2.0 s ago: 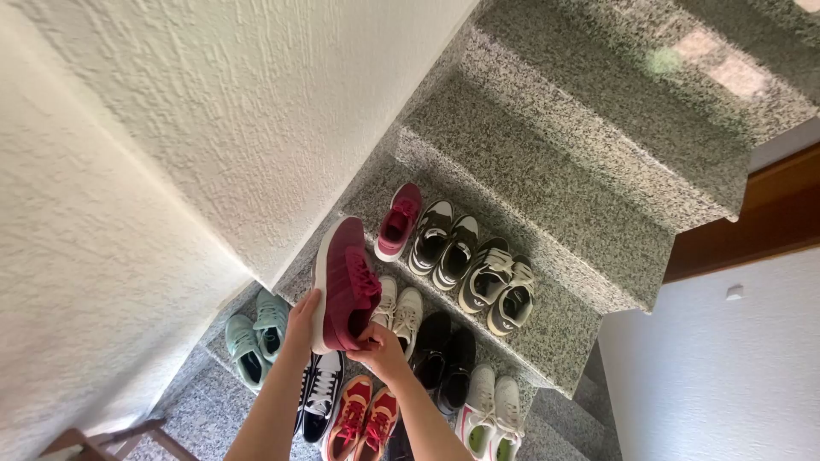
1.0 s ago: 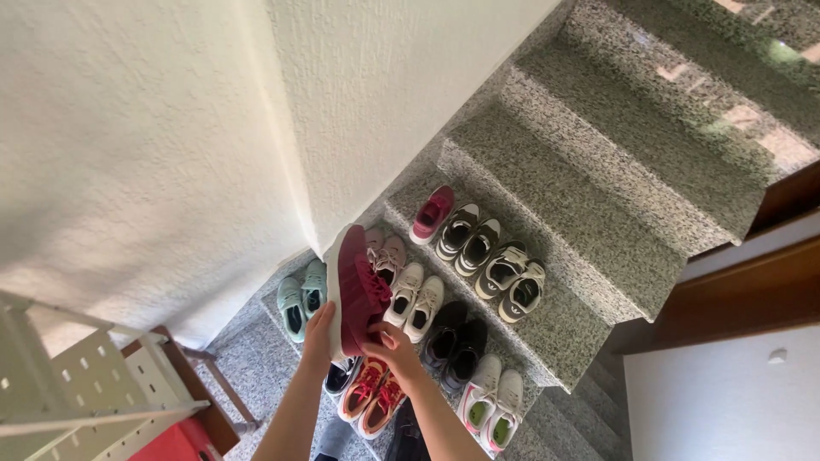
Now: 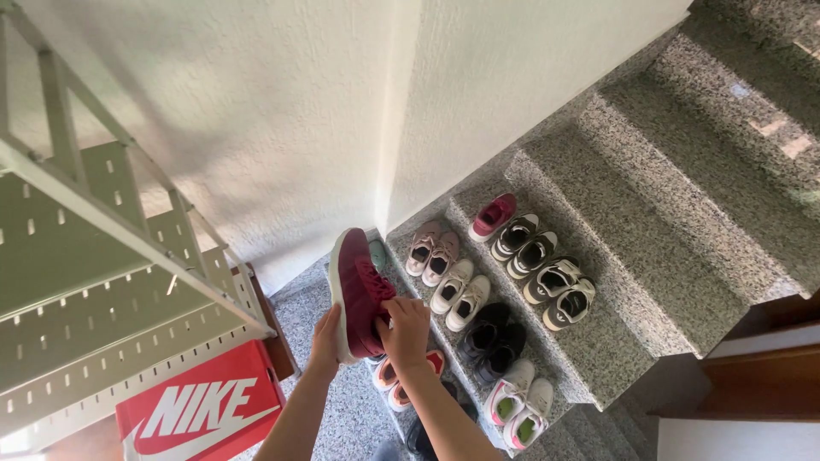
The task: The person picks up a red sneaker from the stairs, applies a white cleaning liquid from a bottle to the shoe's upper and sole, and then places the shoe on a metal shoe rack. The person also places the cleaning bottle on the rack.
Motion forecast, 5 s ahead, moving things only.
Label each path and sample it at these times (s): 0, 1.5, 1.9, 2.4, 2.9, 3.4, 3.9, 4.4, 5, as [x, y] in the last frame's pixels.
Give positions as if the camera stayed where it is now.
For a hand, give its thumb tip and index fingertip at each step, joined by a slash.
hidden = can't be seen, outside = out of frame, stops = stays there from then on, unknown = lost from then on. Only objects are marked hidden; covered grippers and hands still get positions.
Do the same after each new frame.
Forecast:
red sneaker with white sole: [360, 295] [264, 385] [216, 421] [173, 444] [136, 456] outside outside outside outside
left hand: [339, 303]/[348, 309] [243, 392]/[257, 380] [192, 433]/[214, 419] outside outside outside outside outside outside
right hand: [377, 321]/[383, 308] [281, 406]/[290, 397] [244, 421]/[248, 415] outside/[201, 446] outside/[177, 445] outside outside outside/[38, 447] outside/[13, 391]

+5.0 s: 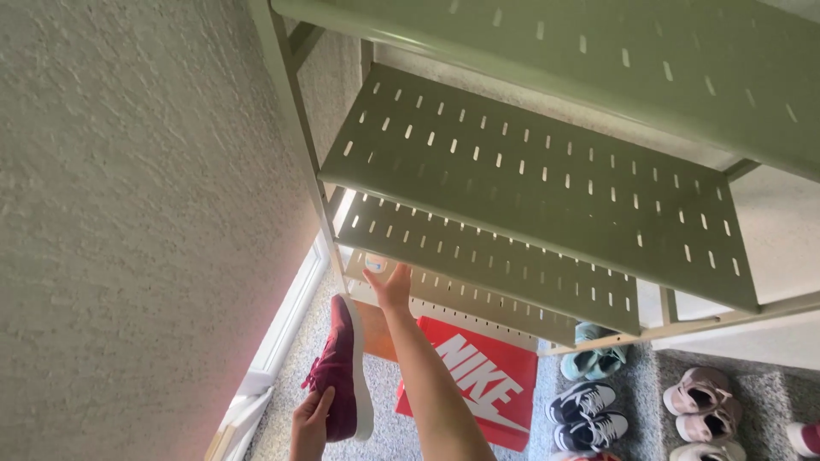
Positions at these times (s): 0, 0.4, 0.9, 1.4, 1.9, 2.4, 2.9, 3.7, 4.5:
red sneaker with white sole: [341, 369] [344, 366] [342, 365] [359, 372] [390, 379] [420, 379] [477, 393] [485, 432] [467, 432]
white shoe cleaner bottle: [375, 262] [379, 265] [386, 271] [437, 331] [464, 401] [474, 426] [489, 428] outside [475, 438]
clear plastic bottle cap: hidden hidden [389, 265] [441, 311] [464, 351] [469, 359] [485, 358] [513, 405] [496, 383]
left hand: [332, 390]/[335, 406] [335, 387]/[341, 392] [334, 387]/[340, 388] [358, 392]/[339, 388] [389, 415]/[400, 390] [440, 409]/[440, 408] [467, 416]/[462, 409] [492, 448]/[472, 437] [472, 452]/[457, 441]
right hand: [364, 267]/[403, 248] [368, 261]/[381, 257] [378, 278]/[387, 268] [419, 332]/[431, 314] [440, 388]/[444, 367] [445, 405]/[450, 383] [474, 389]/[472, 381] [489, 393]/[504, 410] [473, 389]/[484, 364]

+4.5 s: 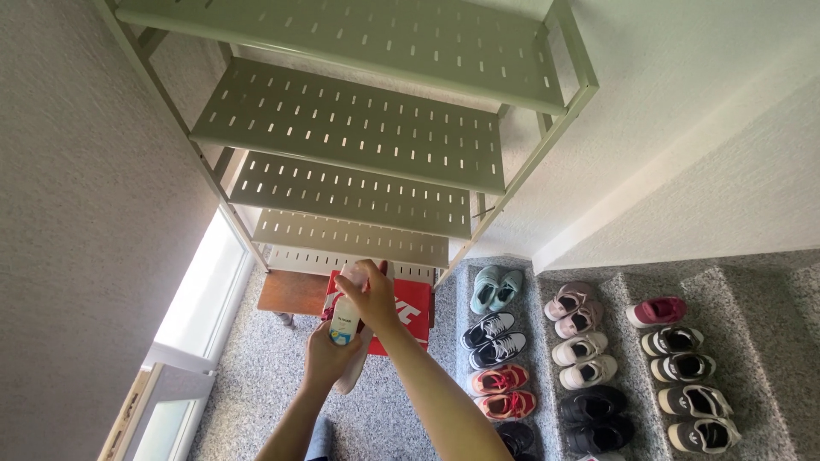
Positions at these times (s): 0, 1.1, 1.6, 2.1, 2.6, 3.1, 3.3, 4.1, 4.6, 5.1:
red sneaker with white sole: [355, 328] [332, 321] [329, 314] [326, 312] [323, 312] [327, 308] [334, 304] [362, 312] [392, 304] [396, 306]
white shoe cleaner bottle: [345, 315] [325, 336] [318, 339] [315, 340] [315, 338] [322, 334] [329, 331] [388, 332] [398, 343] [406, 344]
clear plastic bottle cap: [355, 274] [391, 292] [391, 311] [389, 317] [391, 317] [381, 302] [381, 302] hidden hidden hidden
left hand: [360, 340]/[349, 337] [343, 356]/[325, 356] [333, 355]/[321, 354] [331, 354]/[321, 353] [329, 352]/[321, 352] [336, 350]/[320, 349] [346, 344]/[329, 348] [348, 334]/[335, 319] [380, 333]/[372, 323] [410, 337]/[397, 356]
right hand: [337, 280]/[351, 268] [378, 295]/[392, 285] [381, 313]/[395, 304] [380, 321]/[392, 311] [382, 327]/[405, 307] [375, 319]/[376, 313] [341, 330]/[344, 324] [387, 334]/[386, 317] [401, 341]/[392, 326] [414, 339]/[403, 327]

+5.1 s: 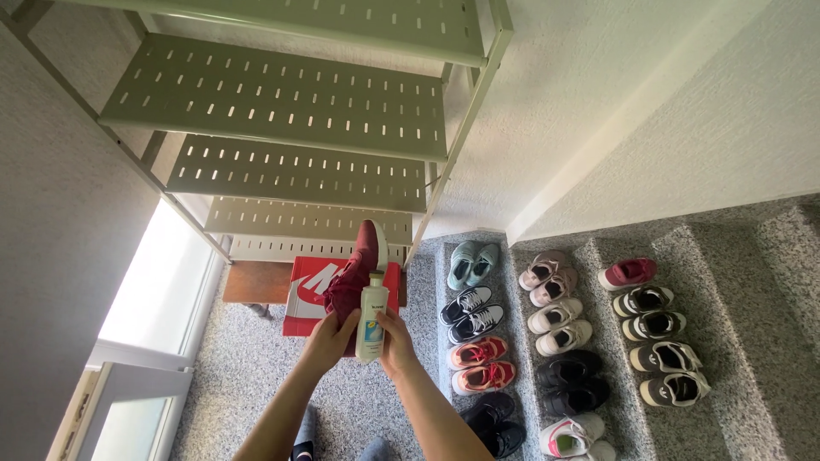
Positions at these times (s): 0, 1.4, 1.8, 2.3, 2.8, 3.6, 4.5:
red sneaker with white sole: [355, 282] [331, 263] [343, 259] [352, 257] [364, 266] [368, 278] [364, 287]
white shoe cleaner bottle: [372, 319] [386, 266] [392, 260] [419, 255] [412, 240] [410, 215] [410, 220]
left hand: [370, 311]/[361, 332] [337, 281]/[329, 285] [360, 280]/[347, 277] [367, 282]/[357, 283] [377, 288]/[368, 292] [381, 303]/[366, 307] [377, 315]/[363, 319]
right hand: [378, 314]/[368, 303] [384, 265]/[397, 264] [390, 253]/[404, 248] [407, 259]/[422, 247] [398, 245]/[412, 233] [393, 220]/[414, 209] [396, 224]/[414, 214]

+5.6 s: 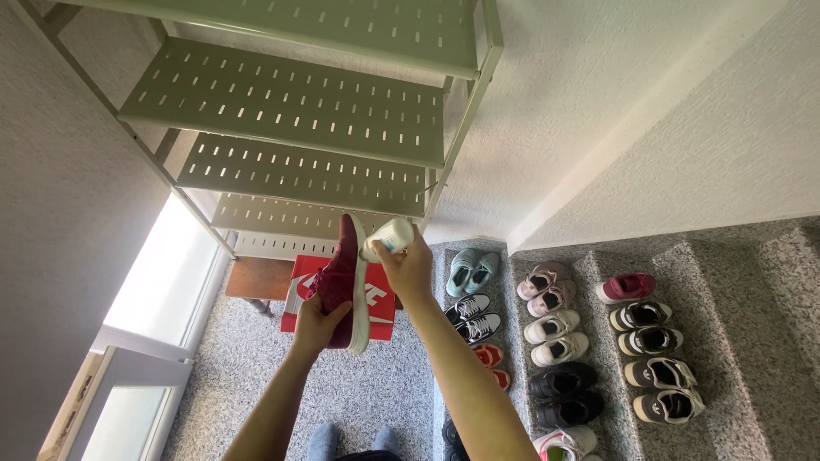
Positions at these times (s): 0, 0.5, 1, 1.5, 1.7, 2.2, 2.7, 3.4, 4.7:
red sneaker with white sole: [342, 280] [351, 286] [344, 267] [341, 259] [347, 262] [338, 263] [346, 267] [341, 264] [361, 277]
white shoe cleaner bottle: [388, 239] [398, 216] [384, 264] [383, 273] [387, 260] [391, 282] [389, 277] [386, 285] [411, 211]
left hand: [355, 304]/[343, 309] [361, 312]/[347, 315] [352, 281]/[348, 295] [351, 276]/[344, 291] [357, 278]/[351, 292] [347, 278]/[342, 292] [355, 282]/[350, 296] [349, 280]/[347, 291] [367, 306]/[351, 320]
right hand: [374, 242]/[391, 235] [382, 219]/[403, 209] [365, 270]/[385, 260] [369, 280]/[385, 265] [371, 267]/[389, 254] [376, 289]/[392, 274] [373, 283]/[388, 269] [369, 295]/[387, 277] [397, 213]/[416, 204]

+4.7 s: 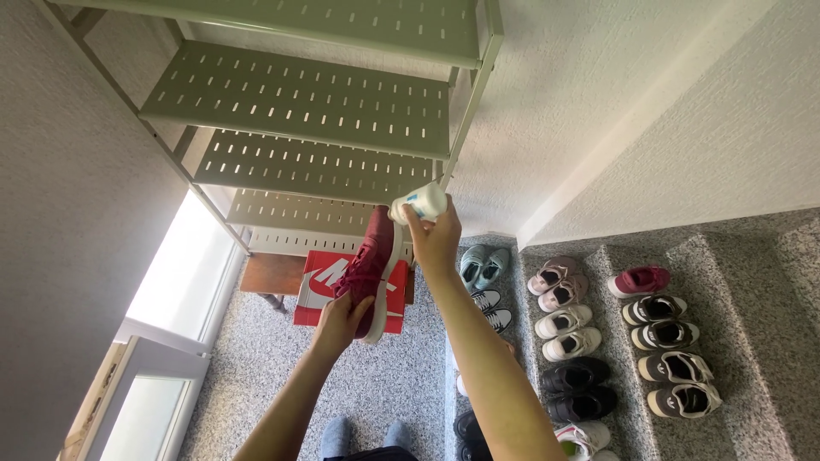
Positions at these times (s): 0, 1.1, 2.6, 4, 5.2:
red sneaker with white sole: [370, 271] [352, 255] [362, 278] [352, 269] [350, 258]
white shoe cleaner bottle: [419, 205] [392, 254] [394, 214] [407, 257] [391, 244]
left hand: [376, 300]/[361, 314] [360, 274]/[358, 284] [372, 300]/[363, 320] [358, 286]/[349, 275] [367, 296]/[348, 269]
right hand: [405, 207]/[424, 197] [376, 261]/[396, 248] [380, 219]/[399, 206] [392, 261]/[410, 253] [377, 251]/[392, 249]

